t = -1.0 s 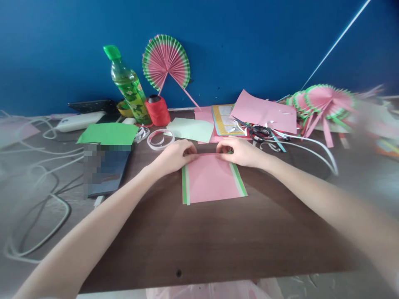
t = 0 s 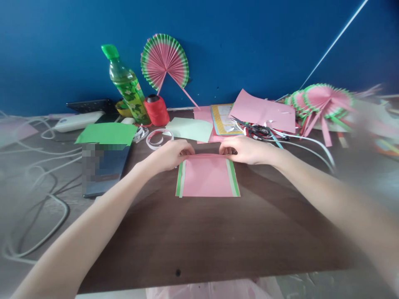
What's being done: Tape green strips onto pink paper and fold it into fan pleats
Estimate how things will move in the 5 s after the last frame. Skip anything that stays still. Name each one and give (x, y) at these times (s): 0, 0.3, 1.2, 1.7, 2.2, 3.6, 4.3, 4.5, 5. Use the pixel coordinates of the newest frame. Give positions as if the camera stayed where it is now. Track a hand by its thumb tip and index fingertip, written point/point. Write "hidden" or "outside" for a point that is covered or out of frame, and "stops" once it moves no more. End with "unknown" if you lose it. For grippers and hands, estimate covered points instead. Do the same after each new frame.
pink paper sheet with green edge strips: (208, 175) (209, 176) (209, 176) (209, 178) (210, 178) (208, 173) (207, 143) (207, 139) (205, 148)
left hand: (188, 156)/(193, 157) (185, 156)/(192, 157) (184, 158)/(190, 161) (186, 159)/(192, 163) (189, 166)/(200, 161) (194, 155)/(196, 154) (192, 142)/(197, 141) (193, 147)/(196, 150) (194, 151)/(195, 154)
right hand: (227, 157)/(222, 158) (228, 157)/(225, 159) (232, 154)/(227, 162) (229, 156)/(222, 163) (228, 163)/(218, 162) (219, 152)/(214, 153) (224, 138)/(214, 140) (222, 144)/(214, 146) (218, 153)/(215, 155)

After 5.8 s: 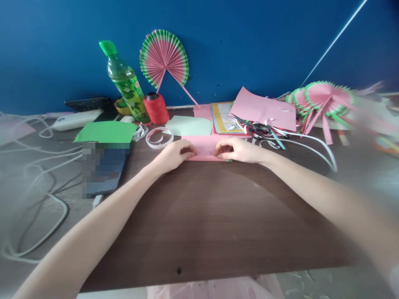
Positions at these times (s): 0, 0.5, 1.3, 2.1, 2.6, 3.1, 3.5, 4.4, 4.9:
pink paper sheet with green edge strips: (205, 148) (205, 148) (204, 148) (204, 148) (204, 149) (205, 149) (204, 143) (208, 168) (209, 170)
right hand: (219, 157)/(215, 157) (219, 158)/(214, 157) (219, 158)/(207, 163) (218, 157)/(206, 158) (221, 157)/(223, 158) (221, 157)/(222, 158) (218, 152)/(215, 149) (221, 150)/(216, 153) (223, 152)/(219, 157)

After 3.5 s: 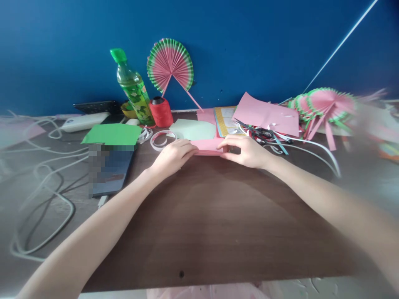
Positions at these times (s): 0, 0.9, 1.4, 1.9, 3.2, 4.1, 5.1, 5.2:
pink paper sheet with green edge strips: (208, 147) (211, 172) (212, 173) (213, 175) (216, 177) (215, 179) (213, 139) (212, 147)
left hand: (197, 150)/(198, 152) (192, 158)/(194, 159) (192, 159)/(195, 160) (192, 161)/(194, 162) (192, 173)/(198, 174) (197, 163)/(200, 165) (201, 148)/(199, 153) (201, 152)/(199, 156)
right hand: (221, 156)/(219, 153) (224, 154)/(219, 157) (226, 156)/(222, 161) (225, 157)/(223, 162) (238, 165)/(216, 162) (232, 160)/(228, 165) (227, 146)/(224, 152) (224, 150)/(223, 155)

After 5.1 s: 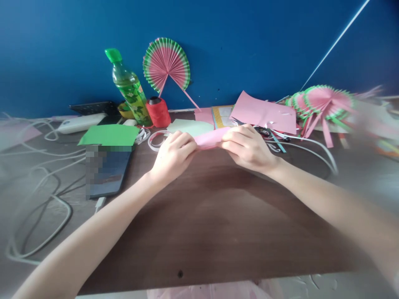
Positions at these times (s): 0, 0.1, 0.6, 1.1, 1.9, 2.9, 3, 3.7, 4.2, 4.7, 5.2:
pink paper sheet with green edge strips: (209, 139) (209, 146) (208, 154) (208, 159) (206, 160) (205, 161) (205, 161) (205, 160) (205, 151) (208, 167) (209, 169)
left hand: (198, 148)/(196, 153) (198, 151)/(197, 156) (201, 166)/(203, 164) (196, 163)/(200, 165) (195, 169)/(199, 169) (182, 169)/(201, 171) (184, 169)/(202, 171) (190, 176)/(194, 166) (190, 148)/(191, 150) (189, 156)/(190, 158) (188, 159)/(189, 160)
right hand: (224, 145)/(221, 152) (221, 149)/(220, 155) (220, 163)/(214, 167) (216, 164)/(215, 164) (214, 166)/(215, 167) (230, 162)/(212, 169) (229, 163)/(212, 168) (224, 164)/(215, 167) (221, 151)/(217, 150) (223, 155)/(215, 155) (222, 157)/(218, 161)

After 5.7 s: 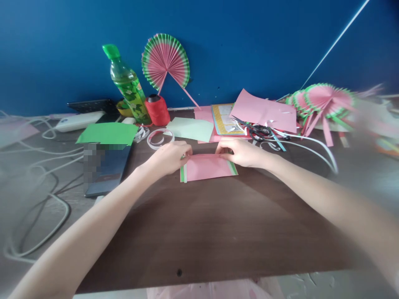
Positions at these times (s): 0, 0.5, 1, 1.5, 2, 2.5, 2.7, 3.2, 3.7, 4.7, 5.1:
pink paper sheet with green edge strips: (208, 167) (208, 167) (208, 168) (209, 169) (210, 169) (210, 170) (209, 170) (208, 170) (208, 155) stops
left hand: (187, 157)/(189, 158) (184, 158)/(189, 161) (183, 158)/(190, 161) (182, 159)/(190, 163) (182, 169)/(193, 164) (187, 173)/(195, 169) (196, 167)/(199, 167) (194, 158)/(200, 158) (199, 149)/(200, 147) (199, 164)/(199, 164) (197, 157)/(199, 159)
right hand: (222, 155)/(218, 157) (224, 155)/(218, 159) (231, 154)/(222, 160) (228, 155)/(223, 161) (235, 159)/(225, 163) (232, 170)/(220, 167) (229, 164)/(220, 165) (215, 159)/(214, 157) (215, 150)/(218, 149) (215, 165)/(210, 165) (216, 158)/(213, 159)

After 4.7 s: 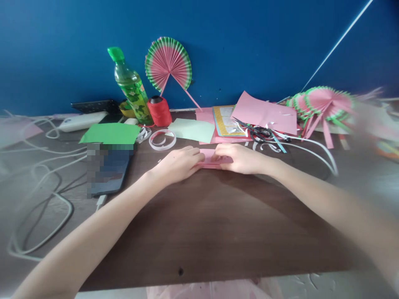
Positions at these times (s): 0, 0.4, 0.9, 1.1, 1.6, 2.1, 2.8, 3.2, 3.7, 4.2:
left hand: (201, 164)/(200, 164) (198, 157)/(201, 160) (199, 157)/(201, 159) (199, 158)/(202, 158) (193, 159)/(200, 158) (193, 158)/(203, 161) (198, 164)/(202, 159) (197, 147)/(201, 148) (194, 159)/(198, 158) (194, 158)/(197, 161)
right hand: (217, 166)/(211, 165) (217, 158)/(214, 160) (217, 160)/(215, 160) (217, 159)/(214, 160) (217, 160)/(213, 160) (219, 159)/(209, 162) (220, 165)/(218, 162) (224, 150)/(214, 147) (222, 156)/(218, 159) (224, 156)/(221, 162)

